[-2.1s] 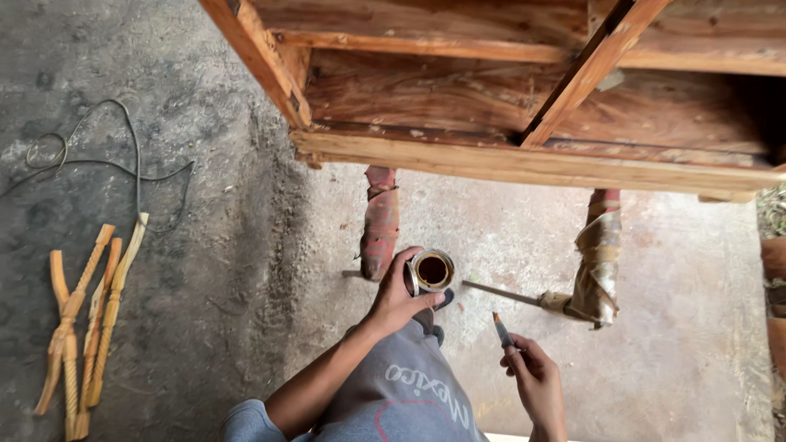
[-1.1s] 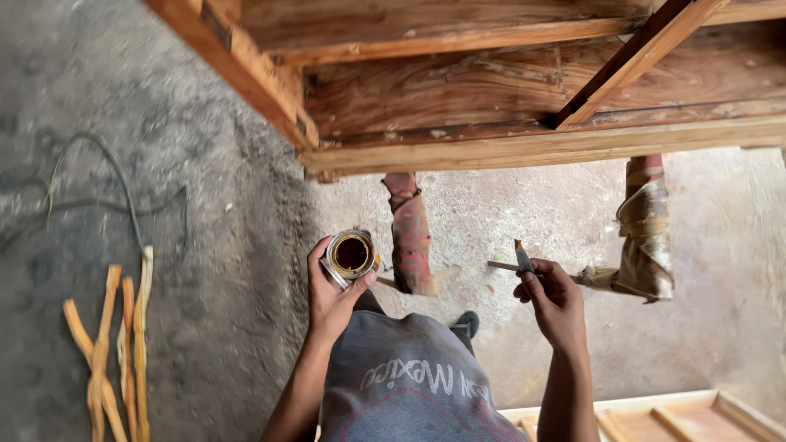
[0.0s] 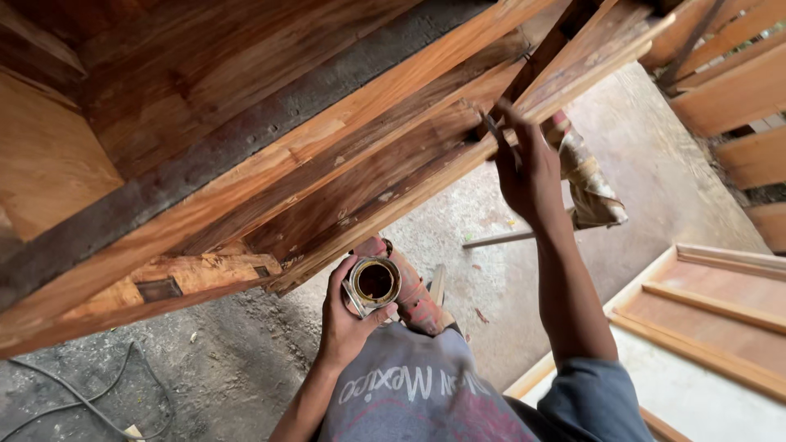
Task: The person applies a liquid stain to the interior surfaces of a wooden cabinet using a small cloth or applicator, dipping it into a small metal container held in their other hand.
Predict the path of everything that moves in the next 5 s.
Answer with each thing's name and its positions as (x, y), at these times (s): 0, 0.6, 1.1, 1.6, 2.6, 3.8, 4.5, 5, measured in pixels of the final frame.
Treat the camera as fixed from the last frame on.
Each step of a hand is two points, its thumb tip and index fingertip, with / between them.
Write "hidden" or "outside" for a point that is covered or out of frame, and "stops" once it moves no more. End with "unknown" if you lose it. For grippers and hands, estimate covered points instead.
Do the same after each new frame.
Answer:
small metal can with yellow label: (373, 284) (372, 273) (373, 275) (377, 275) (383, 274) (393, 283) (390, 280) (385, 280)
small knife with dark handle: (495, 130) (483, 91) (481, 86) (500, 87) (480, 91) (470, 92) (463, 101) (448, 124)
round metal can lid: (352, 298) (351, 284) (351, 287) (355, 288) (361, 285) (372, 293) (368, 290) (364, 290)
left hand: (394, 308)/(354, 257) (390, 296)/(358, 246) (392, 299)/(358, 248) (395, 301)/(364, 249) (399, 299)/(369, 246) (409, 311)/(381, 257) (404, 307)/(376, 254) (402, 305)/(370, 252)
right hand: (501, 143)/(504, 112) (490, 104)/(484, 86) (497, 88)/(486, 77) (506, 91)/(497, 74) (506, 95)/(486, 88) (489, 105)/(468, 90) (488, 99)/(466, 94) (476, 79)/(478, 101)

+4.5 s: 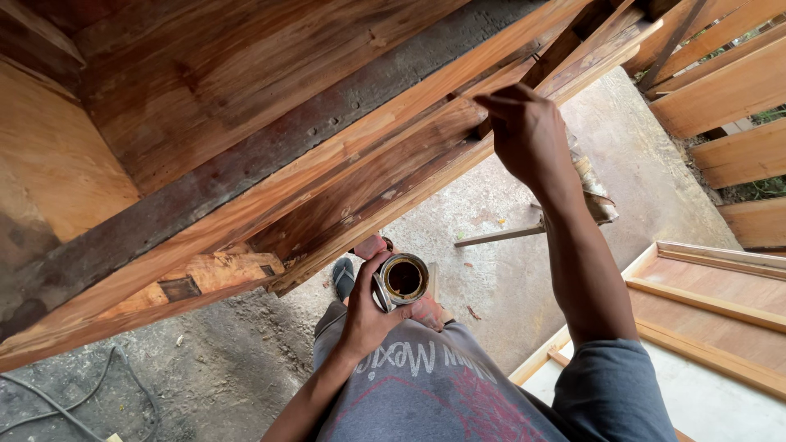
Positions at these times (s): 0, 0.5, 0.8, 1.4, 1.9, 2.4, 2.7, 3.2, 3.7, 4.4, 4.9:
small metal can with yellow label: (403, 280) (398, 281) (403, 280) (401, 271) (346, 233) (382, 288) (348, 322) (324, 348) (332, 358) (347, 338) (349, 333)
small knife with dark handle: (474, 99) (460, 123) (451, 136) (434, 164) (478, 260) (474, 259) (449, 272) (394, 251) (355, 169) (379, 172) hidden
round metal can lid: (381, 291) (378, 291) (381, 292) (383, 284) (328, 256) (366, 308) (333, 341) (306, 362) (315, 374) (331, 354) (332, 351)
left hand: (418, 307)/(387, 254) (416, 306)/(382, 252) (419, 307)/(386, 254) (418, 297)/(384, 246) (376, 254)/(281, 212) (408, 307)/(343, 267) (373, 337)/(321, 306) (348, 366)/(307, 326) (358, 371)/(311, 337) (373, 353)/(328, 317) (375, 351)/(330, 312)
right hand: (499, 98)/(477, 93) (485, 78)/(487, 100) (487, 77)/(486, 93) (450, 176)/(440, 161) (487, 265)/(480, 259) (483, 268)/(474, 256) (464, 282)/(453, 265) (408, 270)/(397, 247) (370, 198)/(353, 178) (392, 178)/(368, 167) (294, 173)/(293, 167)

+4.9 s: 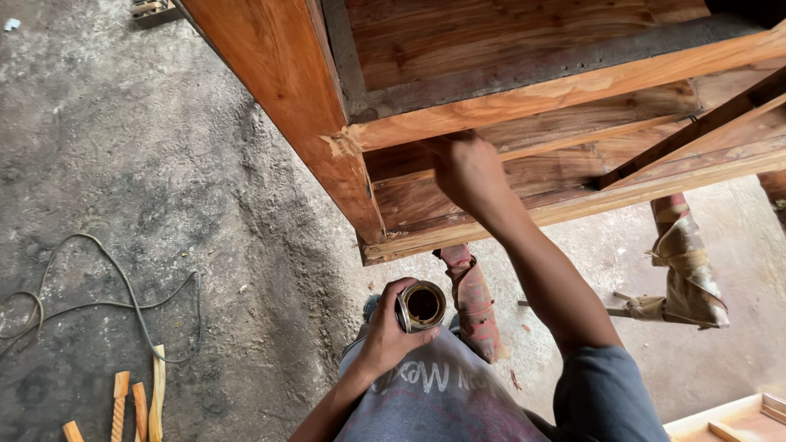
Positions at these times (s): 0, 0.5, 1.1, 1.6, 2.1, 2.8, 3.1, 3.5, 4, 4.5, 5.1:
small metal can with yellow label: (421, 306) (404, 306) (404, 308) (406, 308) (406, 310) (433, 307) (413, 301) (423, 304) (437, 312) (506, 370) outside
small knife with dark handle: hidden hidden hidden hidden (410, 168) hidden hidden hidden (470, 193) (565, 335) (508, 408)
round metal can lid: (402, 314) (385, 316) (385, 318) (388, 317) (387, 318) (414, 314) (396, 310) (405, 311) (419, 319) (486, 373) outside
left hand: (438, 330)/(412, 280) (422, 326)/(393, 281) (423, 330)/(394, 283) (425, 332)/(396, 285) (423, 330)/(396, 286) (446, 332)/(425, 281) (430, 324)/(404, 278) (438, 327)/(414, 280) (450, 334)/(425, 284) (513, 399)/(504, 339) outside/(472, 404)
right hand: (434, 155)/(433, 151) (397, 131)/(395, 127) (404, 131)/(399, 124) (398, 121)/(390, 110) (429, 175)/(421, 165) (498, 111)/(499, 112) (491, 116)/(497, 99) (498, 105)/(493, 87) (493, 209)/(486, 194) (566, 338)/(558, 330) (505, 404)/(499, 394)

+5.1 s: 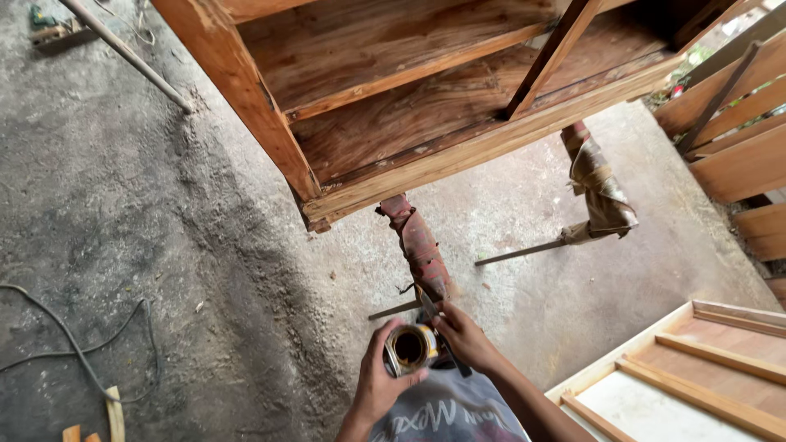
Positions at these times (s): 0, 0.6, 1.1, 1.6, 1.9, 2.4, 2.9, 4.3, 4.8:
small metal can with yellow label: (411, 347) (527, 349) (591, 318) (577, 288) (503, 277) (397, 274) (453, 262) (314, 127) (323, 94)
small knife with dark handle: (438, 323) (542, 333) (605, 310) (613, 283) (604, 256) (554, 250) (511, 226) (474, 156) (452, 67)
round metal can lid: (391, 357) hidden hidden (567, 290) (495, 284) (391, 287) (447, 267) (305, 131) hidden
left hand: (425, 372)/(396, 318) (536, 377)/(536, 320) (599, 345)/(601, 290) (597, 310)/(559, 268) (525, 291)/(480, 266) (420, 273)/(366, 273) (470, 269)/(432, 251) (346, 129)/(272, 122) (349, 78)/(322, 80)
right hand: (435, 319)/(429, 315) (540, 327)/(533, 321) (606, 299)/(593, 295) (613, 275)/(600, 271) (588, 256)/(585, 256) (540, 258)/(542, 264) (502, 242)/(499, 238) (482, 161)/(476, 166) (463, 70)/(461, 64)

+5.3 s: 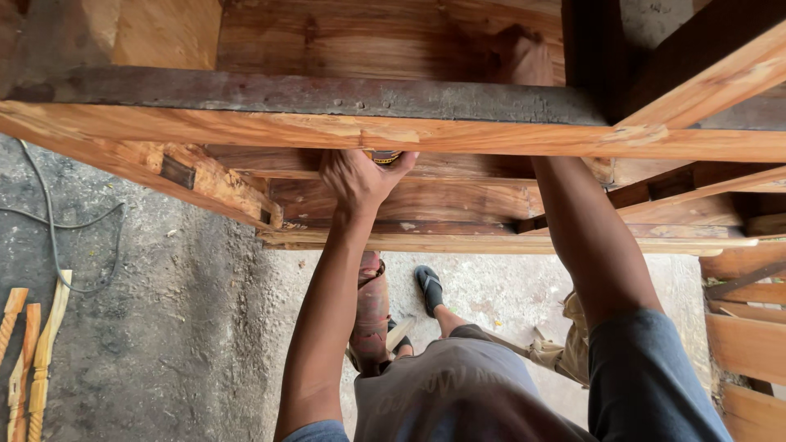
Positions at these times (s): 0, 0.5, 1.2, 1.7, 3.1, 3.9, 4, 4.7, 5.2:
small metal can with yellow label: (383, 156) (380, 164) (382, 163) (382, 158) (383, 150) (382, 150) (383, 151) (380, 148) (381, 135)
small knife with dark handle: hidden hidden hidden (478, 181) hidden hidden hidden (474, 161) (520, 224)
round metal can lid: hidden hidden hidden hidden (383, 144) (382, 144) (383, 146) (380, 143) (379, 127)
left hand: (415, 149)/(355, 128) (416, 156)/(358, 143) (416, 156)/(359, 145) (415, 149)/(358, 132) (414, 141)/(351, 118) (414, 143)/(348, 118) (415, 144)/(349, 119) (407, 145)/(358, 133) (414, 137)/(341, 101)
right hand: (495, 47)/(493, 46) (495, 30)/(497, 24) (491, 141)/(494, 136) (497, 193)/(486, 174) (509, 123)/(510, 122) (504, 112)/(505, 106) (502, 119)/(501, 114) (490, 167)/(482, 149) (528, 233)/(526, 211)

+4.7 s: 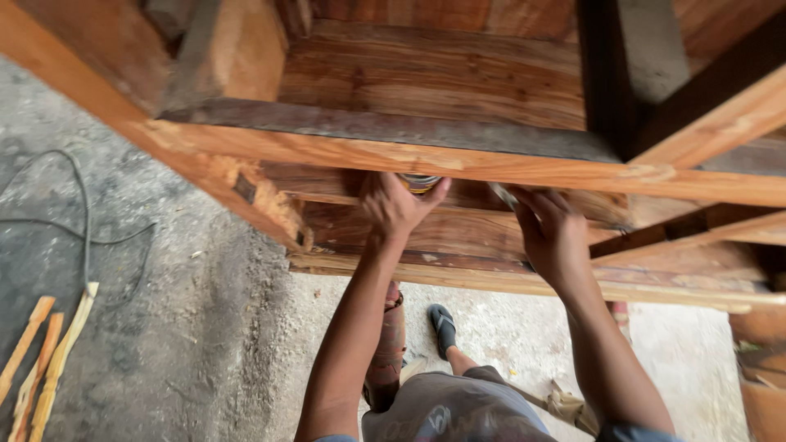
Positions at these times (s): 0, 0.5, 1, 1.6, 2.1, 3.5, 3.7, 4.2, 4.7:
small metal can with yellow label: (420, 183) (423, 171) (395, 262) (421, 345) (483, 386) (548, 343) (558, 327) (563, 301) (553, 294)
small knife with dark handle: (506, 198) (548, 259) (501, 264) (501, 343) (566, 373) (663, 283) (641, 228) (653, 249) (664, 247)
round metal can lid: (420, 178) (422, 163) (393, 258) (419, 342) (479, 383) (537, 343) (547, 327) (552, 300) (542, 292)
left hand: (445, 181)/(401, 169) (453, 174)/(391, 140) (426, 281)/(370, 243) (444, 359)/(406, 321) (495, 404)/(484, 360) (561, 357)/(551, 318) (567, 342)/(561, 302) (572, 320)/(566, 269) (565, 313)/(548, 257)
right hand: (521, 204)/(514, 188) (555, 268)/(553, 247) (512, 279)/(505, 249) (510, 358)/(502, 332) (571, 388)/(566, 363) (662, 297)/(665, 277) (637, 259)/(646, 236) (662, 280)/(662, 250) (666, 266)/(661, 241)

